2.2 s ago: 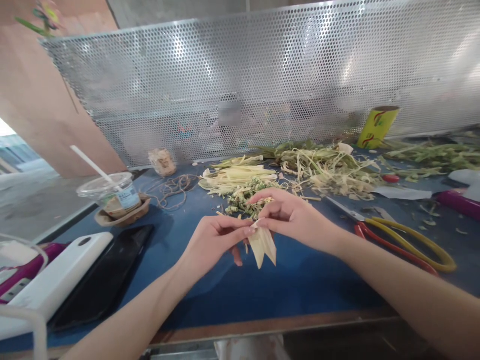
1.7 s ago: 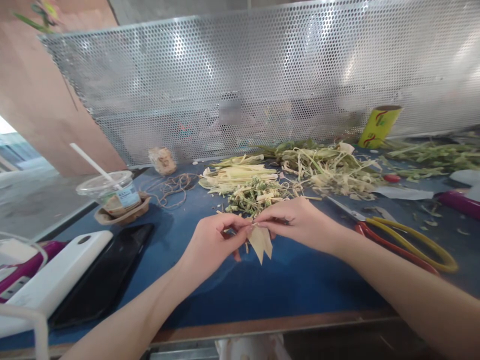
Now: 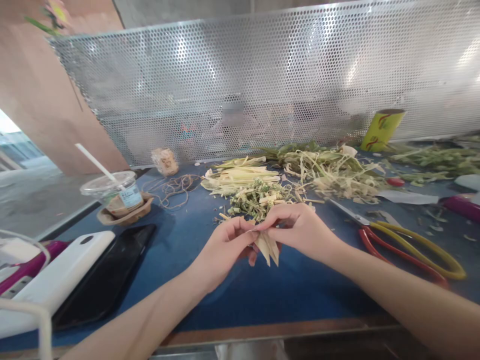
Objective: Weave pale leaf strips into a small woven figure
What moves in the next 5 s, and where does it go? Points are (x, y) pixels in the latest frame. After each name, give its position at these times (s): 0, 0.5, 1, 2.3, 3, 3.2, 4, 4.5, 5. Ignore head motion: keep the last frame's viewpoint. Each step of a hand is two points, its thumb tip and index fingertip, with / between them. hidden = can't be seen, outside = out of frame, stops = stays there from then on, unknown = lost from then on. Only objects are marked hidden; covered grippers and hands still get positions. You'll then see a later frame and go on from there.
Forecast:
folded pale leaf strip: (268, 246) (275, 247) (271, 243) (271, 247) (267, 250) (267, 248) (268, 254) (268, 256) (268, 251)
left hand: (265, 231)/(255, 237) (262, 228)/(264, 236) (263, 234)/(257, 233) (266, 233)/(262, 240) (265, 239)/(261, 242) (263, 240)/(263, 247) (267, 246)/(266, 245) (264, 241)/(265, 243) (266, 245)/(264, 243)
right hand: (269, 232)/(261, 234) (272, 233)/(268, 230) (266, 226)/(260, 222) (276, 231)/(261, 237) (265, 233)/(266, 234) (264, 234)/(264, 235) (267, 238)/(269, 244) (266, 241)/(268, 242) (262, 237)/(265, 235)

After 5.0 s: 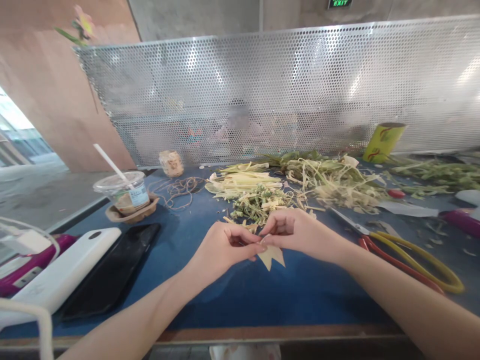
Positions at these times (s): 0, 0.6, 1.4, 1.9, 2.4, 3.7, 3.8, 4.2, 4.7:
folded pale leaf strip: (270, 254) (267, 250) (263, 240) (264, 238) (264, 241) (260, 243) stops
left hand: (268, 248)/(266, 246) (270, 245)/(266, 248) (261, 227)/(259, 239) (261, 224)/(265, 233) (264, 229)/(264, 234) (264, 231)/(255, 233) (263, 228)/(255, 232) (261, 234)/(257, 223) (265, 240)/(258, 224)
right hand: (265, 240)/(267, 238) (267, 236)/(272, 236) (266, 230)/(265, 225) (264, 229)/(260, 228) (265, 230)/(262, 226) (263, 234)/(259, 235) (263, 235)/(259, 235) (262, 237)/(257, 235) (263, 241)/(258, 240)

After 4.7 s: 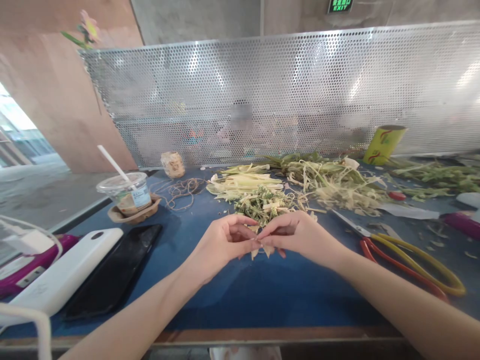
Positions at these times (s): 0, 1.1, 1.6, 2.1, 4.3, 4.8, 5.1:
folded pale leaf strip: (260, 246) (259, 248) (260, 244) (258, 239) (260, 220) (265, 226) (268, 230)
red and yellow handled scissors: (385, 249) (385, 249) (385, 249) (385, 249) (407, 255) (394, 269) (385, 279)
left hand: (267, 241)/(260, 225) (267, 254)/(268, 230) (266, 247)/(266, 231) (262, 243)/(260, 230) (258, 223)/(258, 220) (261, 231)/(263, 225) (262, 234)/(259, 227)
right hand: (265, 242)/(260, 241) (267, 247)/(268, 251) (266, 245)/(265, 246) (262, 243)/(265, 240) (412, 263)/(413, 245) unknown

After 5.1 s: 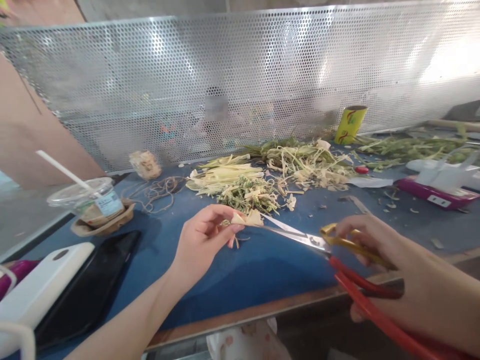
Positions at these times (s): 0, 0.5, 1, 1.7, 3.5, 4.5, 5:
folded pale leaf strip: (247, 219) (256, 229) (257, 231) (264, 224) (325, 197) (329, 195) (332, 212)
red and yellow handled scissors: (354, 244) (338, 264) (330, 265) (336, 258) hidden (399, 215) (393, 193)
left hand: (242, 224)/(238, 218) (251, 234)/(245, 230) (254, 236)/(247, 231) (263, 229)/(243, 206) (323, 200)/(306, 182) (334, 194)/(314, 169) (319, 211)/(324, 195)

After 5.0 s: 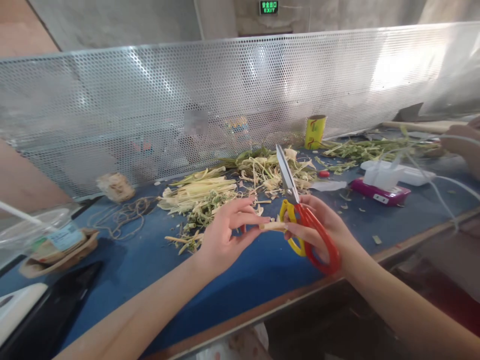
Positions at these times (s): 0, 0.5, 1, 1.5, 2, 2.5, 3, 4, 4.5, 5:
folded pale leaf strip: (274, 227) (233, 239) (214, 238) (230, 226) (263, 207) (286, 196) (273, 204) (170, 227) (173, 227) (181, 231)
red and yellow handled scissors: (299, 212) (253, 227) (242, 246) (284, 256) (314, 246) (335, 236) (323, 221) (292, 226) stops
left hand: (263, 227)/(264, 212) (239, 244)/(231, 223) (222, 238)/(226, 240) (228, 228)/(236, 244) (260, 210)/(267, 224) (287, 197)/(297, 209) (280, 206)/(285, 209) (169, 224)/(182, 229) (178, 244)/(170, 230) (180, 242)/(181, 229)
right hand: (285, 226)/(298, 206) (241, 239)/(262, 213) (236, 254)/(253, 227) (275, 262)/(284, 231) (302, 251)/(311, 228) (320, 239)/(333, 224) (313, 222)/(323, 213) (184, 224)/(178, 224) (192, 228)/(183, 233) (197, 235)/(194, 235)

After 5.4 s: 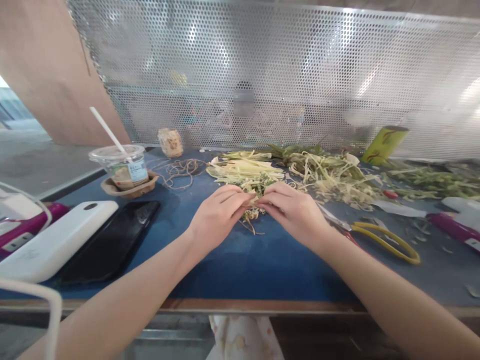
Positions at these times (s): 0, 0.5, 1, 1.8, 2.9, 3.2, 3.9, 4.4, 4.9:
left hand: (253, 204)/(258, 198) (252, 205)/(257, 191) (256, 207)/(264, 193) (257, 208)/(263, 191) (249, 212)/(262, 194) (248, 213)/(263, 187) (253, 213)/(264, 183) (253, 215)/(268, 191) (257, 212)/(273, 186)
right hand: (265, 204)/(261, 206) (264, 202)/(260, 203) (261, 207)/(264, 206) (262, 208)/(260, 205) (263, 208)/(260, 211) (261, 212)/(257, 217) (262, 216)/(259, 218) (261, 219)/(259, 223) (258, 215)/(262, 214)

